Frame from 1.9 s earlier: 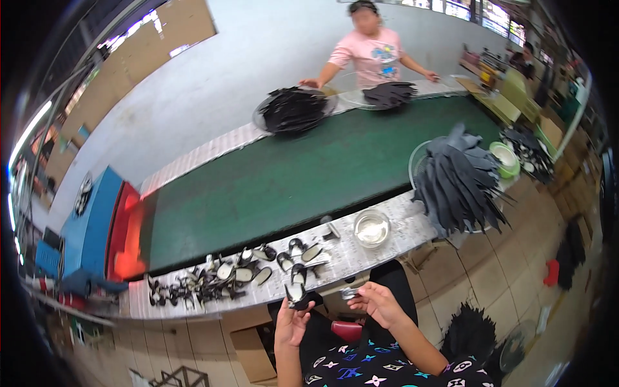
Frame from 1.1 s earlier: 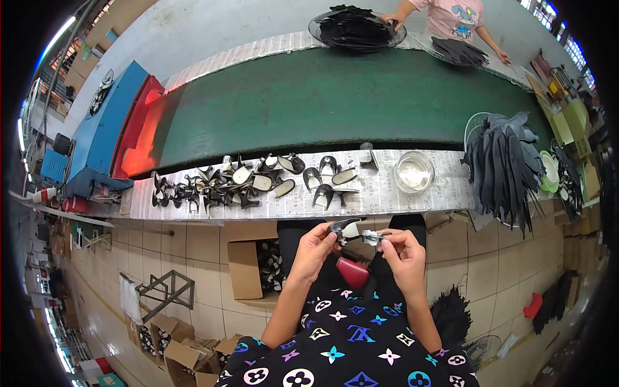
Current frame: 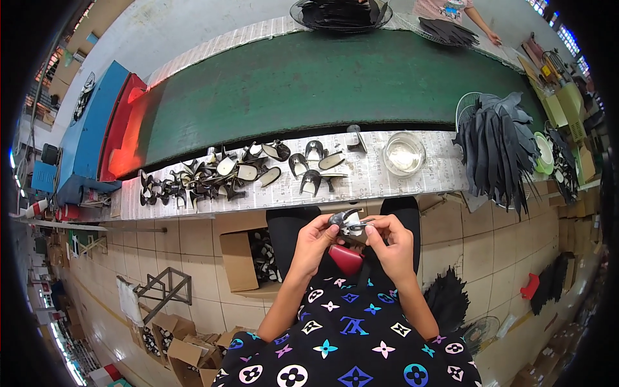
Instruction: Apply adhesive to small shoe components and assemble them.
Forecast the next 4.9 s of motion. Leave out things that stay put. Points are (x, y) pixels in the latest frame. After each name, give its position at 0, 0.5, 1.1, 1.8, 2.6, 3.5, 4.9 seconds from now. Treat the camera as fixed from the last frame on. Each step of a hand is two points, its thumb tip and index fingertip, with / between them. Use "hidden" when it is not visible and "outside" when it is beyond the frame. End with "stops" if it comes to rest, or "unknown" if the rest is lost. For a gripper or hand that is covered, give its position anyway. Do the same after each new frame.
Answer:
metal clip adhesive applicator: (358, 227) (367, 224) (365, 221) (380, 223) (361, 230) (373, 224) (372, 222)
black and white shoe heel: (344, 220) (349, 223) (349, 226) (351, 225) (350, 224) (331, 228) hidden
black and white shoe heel: (310, 182) (310, 182) (310, 182) (310, 182) (310, 182) (310, 182) (293, 196)
left hand: (337, 226)/(341, 218) (340, 229)/(342, 220) (345, 231)/(346, 223) (335, 227)/(345, 222) (339, 228)/(345, 224) (314, 231)/(321, 226) (292, 195)/(286, 189)
right hand: (368, 229)/(370, 228) (377, 227)/(380, 224) (373, 227)/(377, 223) (390, 224)/(393, 221) (370, 232)/(372, 228) (383, 227)/(387, 224) (381, 224)/(385, 222)

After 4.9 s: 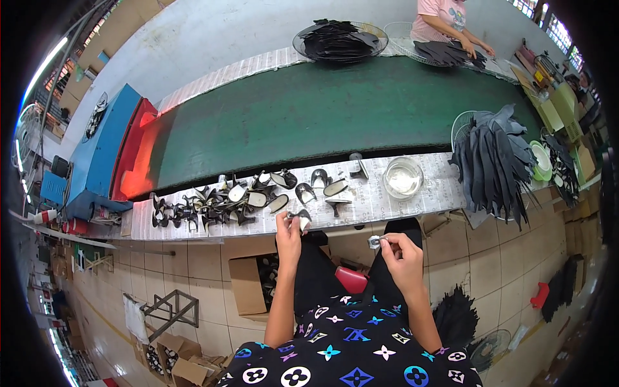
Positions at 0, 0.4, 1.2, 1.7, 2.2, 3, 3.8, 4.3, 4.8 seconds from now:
metal clip adhesive applicator: (375, 242) (367, 245) (358, 246) (358, 248) (367, 250) (360, 247) (375, 240) (358, 250) hidden
black and white shoe heel: (302, 221) (321, 241) (348, 243) (349, 245) stops
left hand: (300, 219)/(295, 214) (317, 244)/(312, 231) (339, 250)/(340, 244) (341, 252)/(341, 247) (341, 253)/(341, 248) (344, 256)/(343, 250) (337, 253)/(342, 250) stops
right hand: (384, 243)/(387, 241) (376, 246)/(379, 244) (366, 252)/(368, 248) (367, 251)/(368, 248) (379, 246)/(377, 246) (369, 252)/(371, 246) (385, 241)/(387, 240) (367, 251)/(369, 249) unknown

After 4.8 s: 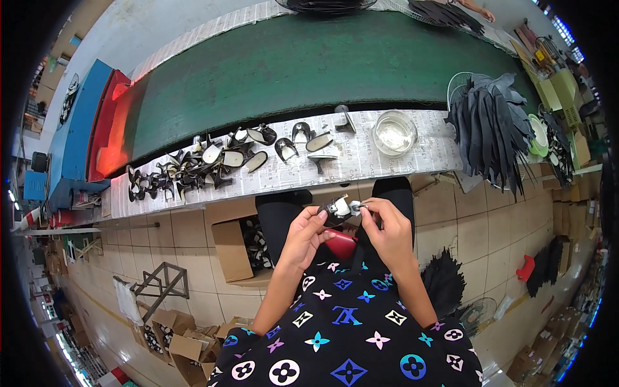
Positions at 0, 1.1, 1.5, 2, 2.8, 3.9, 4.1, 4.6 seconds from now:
metal clip adhesive applicator: hidden (349, 202) (370, 201) (366, 200) (344, 210) (349, 206) (351, 204) (367, 199)
black and white shoe heel: (256, 161) (256, 161) (256, 161) (252, 168) (334, 203) (335, 208) (336, 208) (342, 208)
left hand: (320, 213)/(324, 212) (222, 248)/(210, 244) (283, 162)/(245, 155) (245, 171)/(254, 171) (323, 208)/(326, 208) (328, 212)/(330, 211) (330, 213)/(331, 211) (324, 210)/(329, 210)

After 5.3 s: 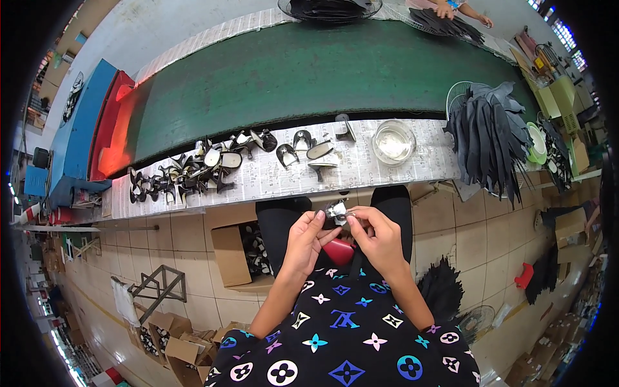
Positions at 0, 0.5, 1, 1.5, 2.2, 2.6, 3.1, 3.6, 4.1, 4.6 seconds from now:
metal clip adhesive applicator: (341, 218) (357, 209) (364, 202) (352, 206) (364, 203) (349, 202) (343, 215) (339, 216) (344, 216) (347, 211)
black and white shoe heel: (334, 212) (336, 213) (312, 217) (241, 249) hidden hidden hidden hidden hidden hidden
black and white shoe heel: (223, 186) (223, 186) (223, 186) (223, 186) (226, 191) (288, 204) (331, 206) (330, 208) (330, 210) (332, 213)
left hand: (318, 212)/(325, 216) (318, 212)/(325, 216) (295, 219)/(302, 220) (229, 247)/(224, 249) (225, 196)/(220, 197) (276, 211)/(282, 200) (319, 214)/(322, 208) (324, 216)/(325, 212) (322, 217)/(324, 213) (326, 219)/(329, 213)
right hand: (352, 219)/(353, 215) (365, 215)/(371, 209) (375, 206)/(377, 203) (364, 207)/(366, 205) (376, 202)/(376, 201) (361, 207)/(362, 202) (354, 221)/(356, 216) (349, 219)/(351, 215) (357, 217)/(356, 213) (360, 214)/(361, 210)

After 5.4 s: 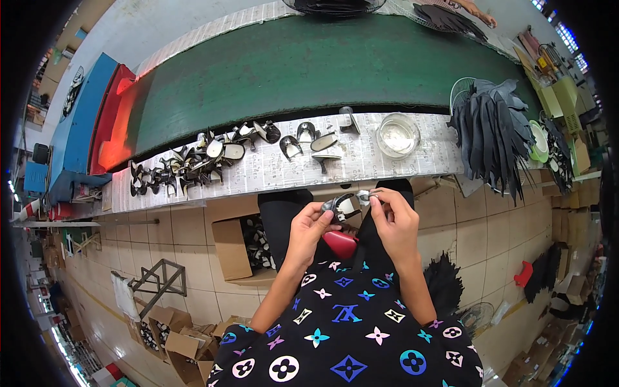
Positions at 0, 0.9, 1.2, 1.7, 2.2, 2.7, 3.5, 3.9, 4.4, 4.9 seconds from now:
metal clip adhesive applicator: (365, 197) (353, 205) (358, 202) (366, 197) (350, 202) (362, 197) (353, 203) (371, 203) (363, 201) (344, 211)
black and white shoe heel: (291, 147) (291, 147) (291, 147) (291, 147) (291, 147) (291, 147) (291, 147) (287, 147) (289, 177) (329, 201)
left hand: (330, 212)/(332, 207) (324, 207)/(329, 209) (324, 206)/(330, 209) (324, 207)/(331, 211) (334, 213)/(333, 213) (319, 213)/(324, 213) (238, 227)/(233, 222) (288, 152)/(281, 140) (283, 180)/(279, 175) (319, 210)/(317, 200)
right hand: (374, 200)/(377, 196) (362, 209)/(366, 204) (368, 206)/(372, 201) (377, 200)/(379, 196) (361, 205)/(364, 200) (374, 196)/(374, 195) (368, 197)/(369, 201) (387, 206)/(388, 209) (379, 204)/(379, 205) (357, 219)/(359, 212)

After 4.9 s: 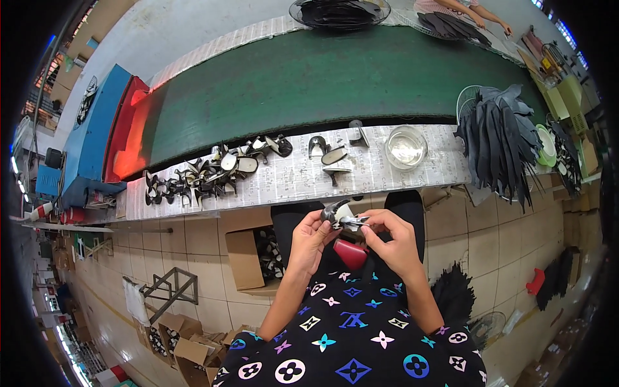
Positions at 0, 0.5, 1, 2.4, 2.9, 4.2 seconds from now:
metal clip adhesive applicator: (353, 223) (358, 224) (359, 219) (359, 217) (371, 212) (374, 213)
black and white shoe heel: (339, 213) (349, 216) stops
left hand: (329, 221)/(328, 212) (339, 223)/(337, 215) (342, 223)/(341, 217) (343, 226)/(338, 217) (337, 222)/(337, 217) (334, 220)/(337, 217)
right hand: (366, 230)/(368, 223) (368, 229)/(372, 222) (371, 226)/(374, 219) (369, 223)/(373, 216) (380, 217)/(384, 213) (383, 219)/(387, 214)

